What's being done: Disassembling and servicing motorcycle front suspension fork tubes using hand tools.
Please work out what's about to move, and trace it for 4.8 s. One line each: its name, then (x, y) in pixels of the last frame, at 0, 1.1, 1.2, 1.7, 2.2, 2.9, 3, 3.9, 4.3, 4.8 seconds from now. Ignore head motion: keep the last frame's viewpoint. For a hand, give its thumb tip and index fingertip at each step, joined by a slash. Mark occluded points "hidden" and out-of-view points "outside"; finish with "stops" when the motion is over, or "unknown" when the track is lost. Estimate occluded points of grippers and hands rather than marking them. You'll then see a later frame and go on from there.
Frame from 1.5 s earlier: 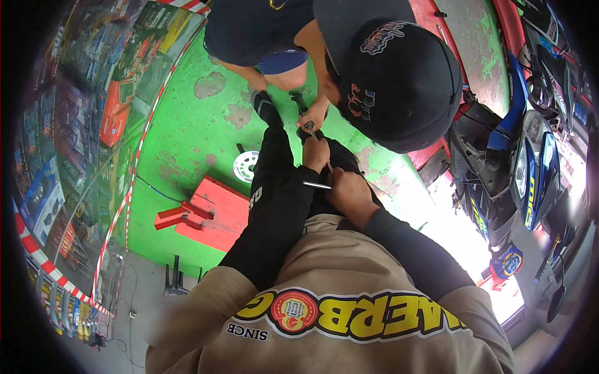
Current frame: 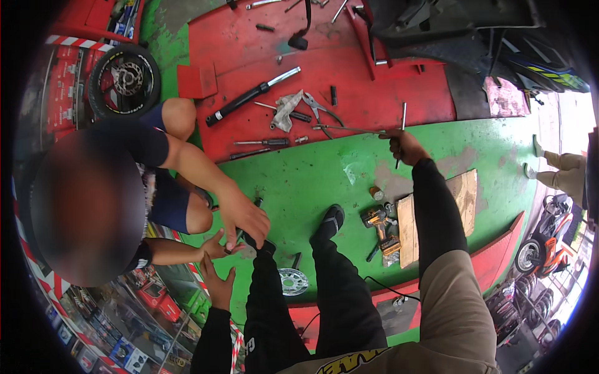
metal T-handle socket wrench: (365, 131) (347, 118) stops
black and chrome fork tube: (251, 229) (245, 221) (240, 224) (242, 226) (231, 226) (209, 158) (224, 145) (247, 115) stops
left hand: (231, 269)/(207, 252) (236, 245)/(230, 235) (231, 247)/(226, 238) (229, 245)/(226, 231) (223, 239)/(216, 236) (124, 131)/(140, 116) (133, 100)/(143, 97) (131, 158)/(133, 147) (135, 158)/(137, 146) (114, 169)/(117, 162)
right hand: (387, 134)/(382, 137) (358, 229)/(357, 219) (347, 255)/(346, 246) (347, 287)/(350, 284) (325, 292)/(331, 287) (208, 190)/(225, 179) (211, 174)/(226, 172) (240, 121)/(248, 132) (236, 139)/(246, 147) (235, 211)/(251, 214)

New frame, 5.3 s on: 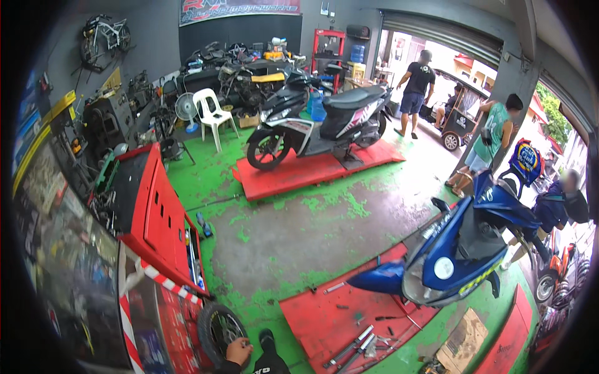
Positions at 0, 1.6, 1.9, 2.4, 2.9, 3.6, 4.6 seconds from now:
left hand: (249, 345)/(245, 340) (202, 240)/(197, 236) (195, 209)/(195, 205) (197, 198)/(194, 200) (255, 233)/(256, 242) (258, 214)/(257, 225) (222, 236)/(218, 241)
right hand: outside (310, 213)/(314, 216) (291, 207)/(297, 210) (276, 169)/(279, 168) (259, 148)/(259, 148) (241, 157)/(238, 159) (231, 168)/(228, 170)

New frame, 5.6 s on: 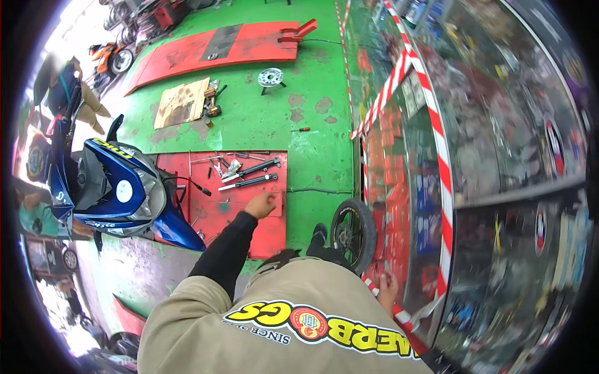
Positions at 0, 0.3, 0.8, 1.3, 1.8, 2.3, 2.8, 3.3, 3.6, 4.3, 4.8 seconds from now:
orange and black cordless impact wrench: (212, 104) (212, 104) (212, 104) (212, 104) (212, 104) (212, 104) (215, 110) (228, 116) (216, 120) (206, 135) (204, 136)
ball-peen hammer with dark teal handle: hidden (218, 92) (218, 92) (218, 92) (218, 92) (218, 92) (218, 92) (218, 92) (218, 92) (216, 100) (188, 87)
left hand: (274, 206)/(273, 196) (248, 238)/(245, 237) (242, 147)/(239, 146) (282, 149)/(277, 157) (310, 131)/(307, 140) (240, 130)/(235, 136) (231, 127)/(225, 132) (228, 114)/(227, 130) (223, 121)/(212, 132) (213, 138)/(200, 146) (210, 138)/(198, 144)
right hand: (383, 277)/(385, 272) (386, 174)/(383, 171) (340, 68)/(339, 68) (322, 33)/(319, 33) (289, 36)/(287, 36) (232, 91)/(227, 92) (220, 106)/(211, 110) (236, 113)/(229, 122) (226, 114)/(219, 118) (227, 97)/(226, 95) (199, 86)/(197, 86)

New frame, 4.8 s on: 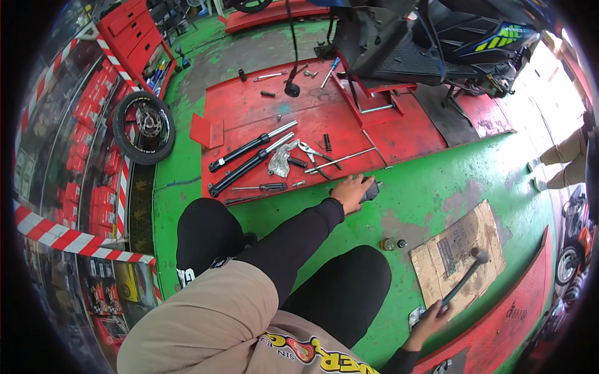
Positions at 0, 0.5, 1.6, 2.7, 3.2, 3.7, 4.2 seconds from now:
orange and black cordless impact wrench: (366, 193) (361, 189) (343, 192) stops
ball-peen hammer with dark teal handle: (462, 280) (366, 136) (326, 145) stops
left hand: (359, 204)/(372, 178) (350, 213)/(363, 174) (226, 190)/(230, 180) (199, 205)/(201, 194) (192, 200)/(191, 190) (188, 256)/(181, 246) (183, 257)/(177, 248)
right hand: (440, 302)/(447, 299) (377, 171)/(383, 164) (299, 174)/(303, 161) (317, 157)/(322, 151) (328, 118)/(332, 119) (334, 84)/(338, 85) (324, 83)/(323, 90)

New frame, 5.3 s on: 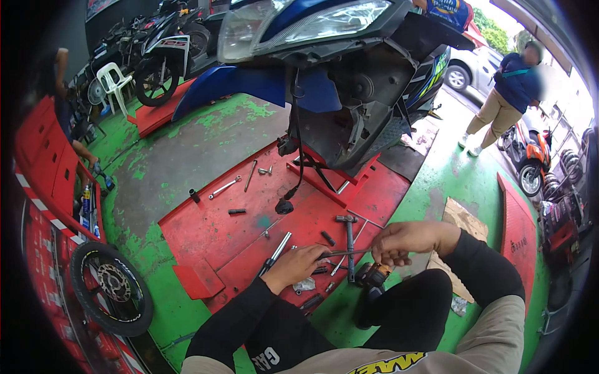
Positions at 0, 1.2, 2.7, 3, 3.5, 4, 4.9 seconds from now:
long blue-handled screwdriver: (344, 252) (286, 134) (261, 128) (261, 127) (261, 126) (260, 135) (279, 137)
black cable with round speedometer drive: (299, 140) (299, 140) (279, 138) (279, 139) (283, 145) (289, 147) (289, 147)
left hand: (321, 264)/(327, 251) (289, 172)/(278, 154) (267, 163)/(258, 146) (267, 159)/(259, 143) (267, 159)/(256, 142) (275, 143)/(265, 125) (282, 150)/(279, 134)
right hand: (377, 252)/(379, 264) (307, 134)/(305, 135) (287, 161)/(280, 150) (288, 161)/(280, 151) (297, 161)/(290, 149) (392, 169)/(387, 176) (344, 250)/(347, 246)

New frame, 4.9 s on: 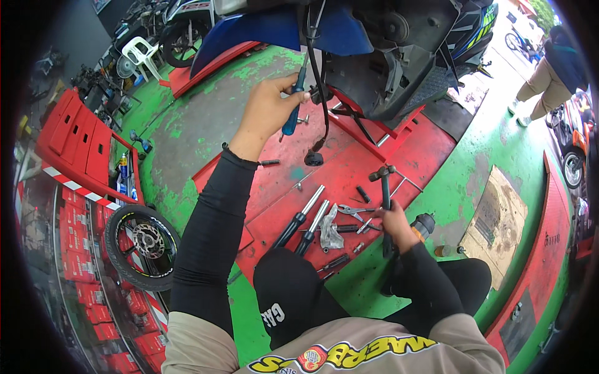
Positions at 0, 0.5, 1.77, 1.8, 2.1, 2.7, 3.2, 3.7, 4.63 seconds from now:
ball-peen hammer with dark teal handle: (386, 200) (334, 211) (298, 156) (297, 164) (305, 205) (296, 200) (280, 204) (261, 226) (276, 192)
long blue-handled screwdriver: (300, 82) (294, 83) (291, 73) (292, 74) (291, 74) (287, 72) (280, 71) stops
left hand: (306, 97)/(303, 79) (302, 100)/(296, 82) (294, 98)/(291, 83) (295, 98)/(292, 84) (297, 96)/(294, 77) (297, 91)/(291, 96) (291, 93)/(286, 95) stops
right hand: (379, 209)/(382, 205) (328, 236)/(327, 224) (303, 184)/(303, 177) (302, 184)/(302, 178) (307, 218)/(313, 222) (290, 193)/(287, 202) (273, 192)/(269, 206) (264, 206)/(260, 212) (272, 181)/(270, 196)

